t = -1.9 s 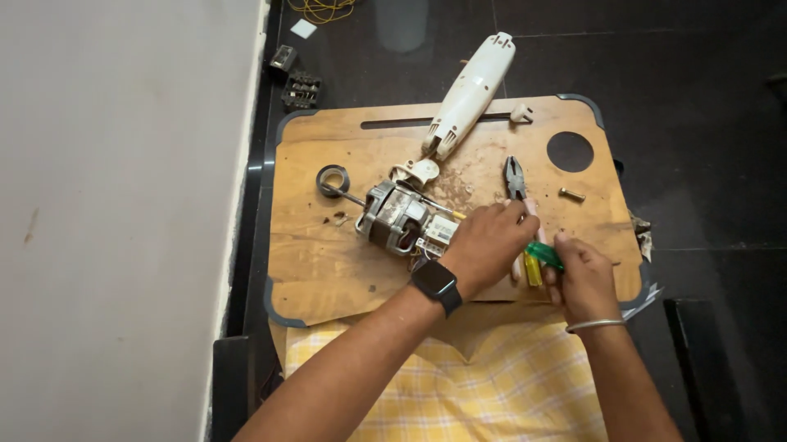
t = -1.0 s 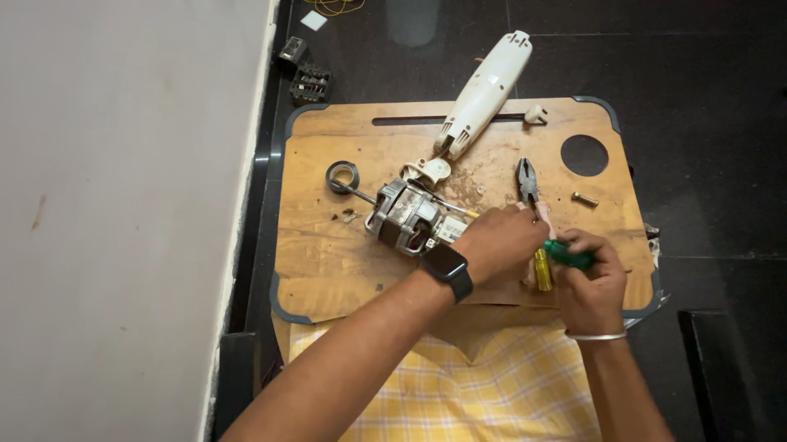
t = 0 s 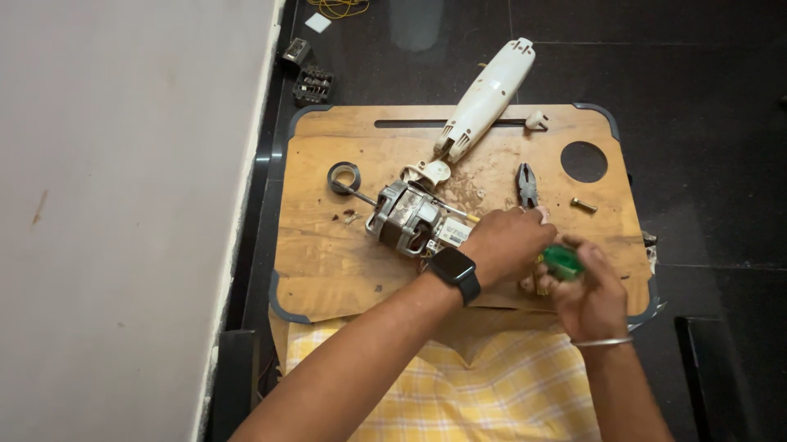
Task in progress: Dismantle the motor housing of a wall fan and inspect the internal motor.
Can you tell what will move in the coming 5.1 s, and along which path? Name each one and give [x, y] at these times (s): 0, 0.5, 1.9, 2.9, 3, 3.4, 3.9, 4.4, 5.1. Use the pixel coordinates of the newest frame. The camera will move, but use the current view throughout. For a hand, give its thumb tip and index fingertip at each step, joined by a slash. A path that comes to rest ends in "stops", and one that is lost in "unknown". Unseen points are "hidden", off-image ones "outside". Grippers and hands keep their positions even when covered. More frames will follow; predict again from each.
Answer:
green-handled screwdriver: [552, 257] [547, 252] [545, 250] [546, 255] [548, 254] [551, 271] [369, 173] [380, 176] [382, 176]
left hand: [533, 248]/[539, 236] [528, 248]/[536, 234] [524, 245]/[539, 223] [522, 253]/[537, 233] [525, 255]/[540, 231] [527, 268]/[543, 245] [389, 182]/[369, 180] [397, 188]/[379, 181] [396, 192]/[382, 192]
right hand: [577, 253]/[567, 243] [574, 251]/[565, 243] [574, 239]/[557, 247] [572, 251]/[565, 243] [581, 246]/[559, 252] [569, 279]/[567, 264] [459, 200]/[458, 192] [424, 209]/[429, 213] [427, 212]/[428, 218]

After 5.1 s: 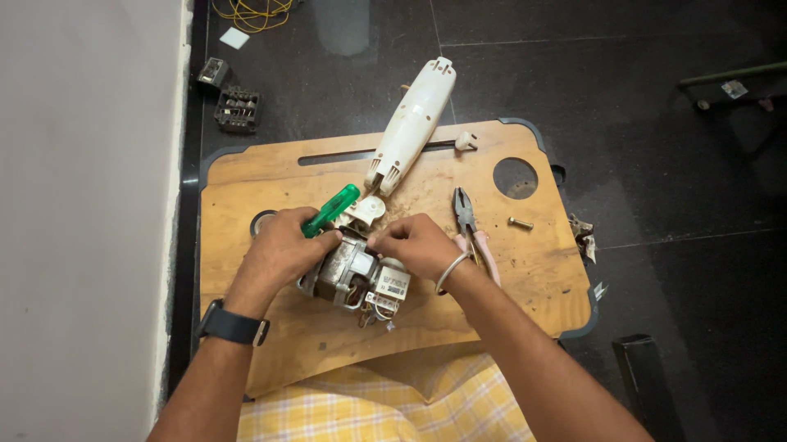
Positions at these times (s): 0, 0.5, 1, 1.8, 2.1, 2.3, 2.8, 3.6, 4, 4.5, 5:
right hand: [374, 248]/[377, 253] [379, 250]/[380, 250] [399, 235]/[386, 238] [393, 236]/[383, 243] [402, 236]/[395, 243] [405, 228]/[395, 235] [389, 242]/[389, 249] [403, 226]/[392, 242] [398, 227]/[394, 234] [392, 257]/[395, 254] [385, 247]/[386, 242]

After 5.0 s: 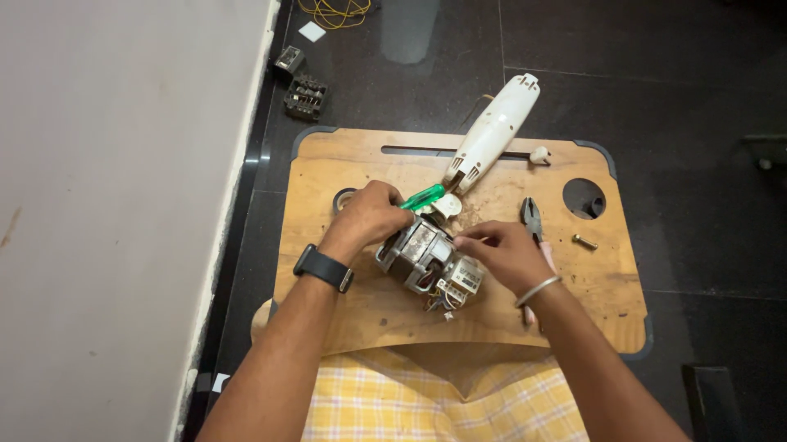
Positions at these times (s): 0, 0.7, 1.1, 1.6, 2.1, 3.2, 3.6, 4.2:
green-handled screwdriver: [413, 203] [415, 204] [415, 204] [411, 205] [421, 190] [548, 304] [545, 300] [538, 302]
long dark screw: [453, 237] [558, 244] [565, 260] [566, 267] stops
left hand: [406, 219]/[397, 217] [406, 219]/[399, 216] [406, 220]/[399, 217] [414, 224]/[399, 219] [429, 206]/[421, 195] [530, 335]/[534, 312] [527, 330]/[531, 309] [511, 308]/[512, 295]
right hand: [460, 242]/[459, 237] [557, 248]/[558, 232] [576, 263]/[582, 257] [440, 310]/[461, 251] [466, 291]/[477, 233] [578, 302]/[570, 300] [578, 301]/[570, 299] [594, 292]/[574, 323]

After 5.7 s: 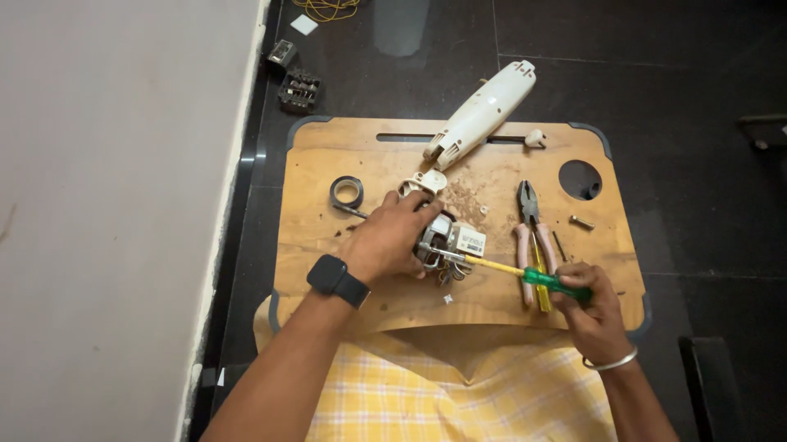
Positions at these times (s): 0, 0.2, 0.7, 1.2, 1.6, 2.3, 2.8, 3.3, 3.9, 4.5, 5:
green-handled screwdriver: [526, 274] [524, 274] [528, 276] [529, 276] [555, 289] [551, 289] stops
left hand: [415, 276]/[438, 204] [414, 273]/[438, 202] [415, 274]/[439, 201] [413, 269]/[438, 199] [550, 323]/[536, 282] [529, 306]/[535, 285] [527, 299]/[530, 281] [538, 297]/[529, 281] [526, 290]/[537, 275] [542, 311]/[544, 273] [539, 306]/[543, 259]
right hand: [559, 290]/[563, 281] [573, 283]/[559, 270] [553, 295]/[566, 281] [553, 295]/[566, 279] [574, 287]/[586, 278] [560, 298]/[567, 286] [559, 296]/[568, 289] [564, 299]/[574, 287] [585, 285]/[570, 290] [573, 291]/[560, 298] [563, 291]/[566, 288]

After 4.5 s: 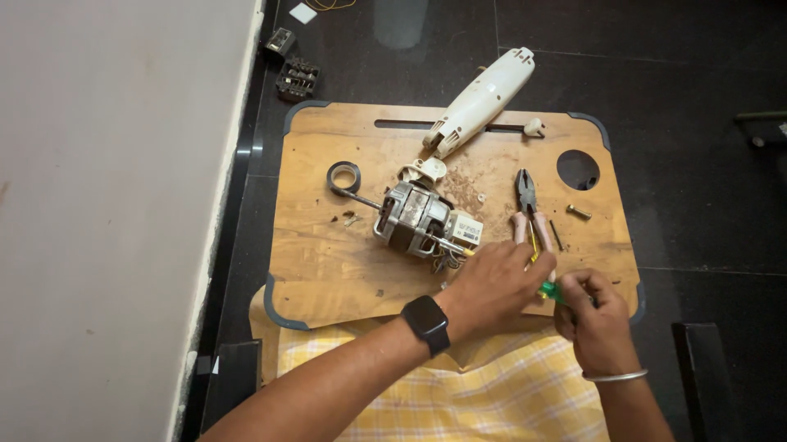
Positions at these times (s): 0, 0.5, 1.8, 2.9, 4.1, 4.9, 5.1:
green-handled screwdriver: [547, 289] [546, 283] [547, 282] [545, 291] [544, 293] [397, 153] [405, 179]
left hand: [542, 304]/[544, 265] [539, 298]/[544, 252] [536, 291]/[533, 261] [540, 313]/[540, 269] [536, 305]/[530, 275] [411, 172]/[387, 162] [414, 199]/[389, 187]
right hand: [572, 285]/[559, 292] [562, 285]/[566, 282] [563, 289]/[566, 278] [578, 294]/[568, 296] [584, 303]/[568, 303] [455, 254]/[461, 242] [431, 248]/[436, 237]

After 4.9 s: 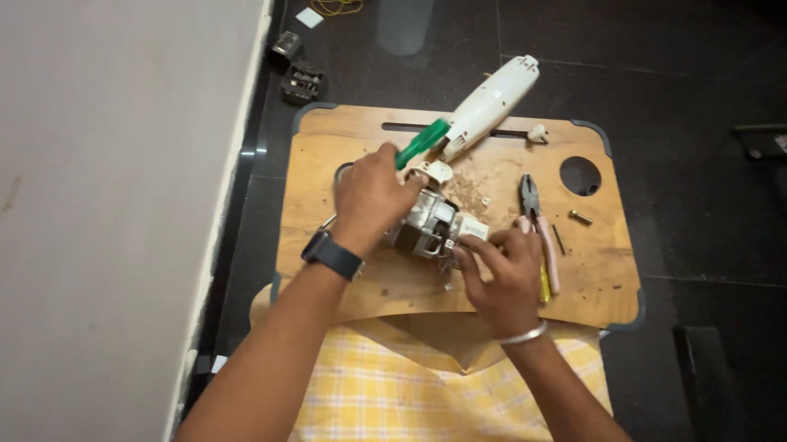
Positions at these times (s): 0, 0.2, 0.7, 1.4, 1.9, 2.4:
green-handled screwdriver: [409, 151] [415, 177] [414, 174] stops
long dark screw: hidden hidden [447, 239] [457, 245] [580, 239] [573, 233]
left hand: [423, 170]/[400, 159] [424, 197]/[399, 185] stops
right hand: [463, 251]/[469, 240] [440, 244]/[446, 234] [444, 246]/[454, 238] [467, 250]/[474, 251] [593, 252]/[597, 248] [585, 246]/[593, 245]

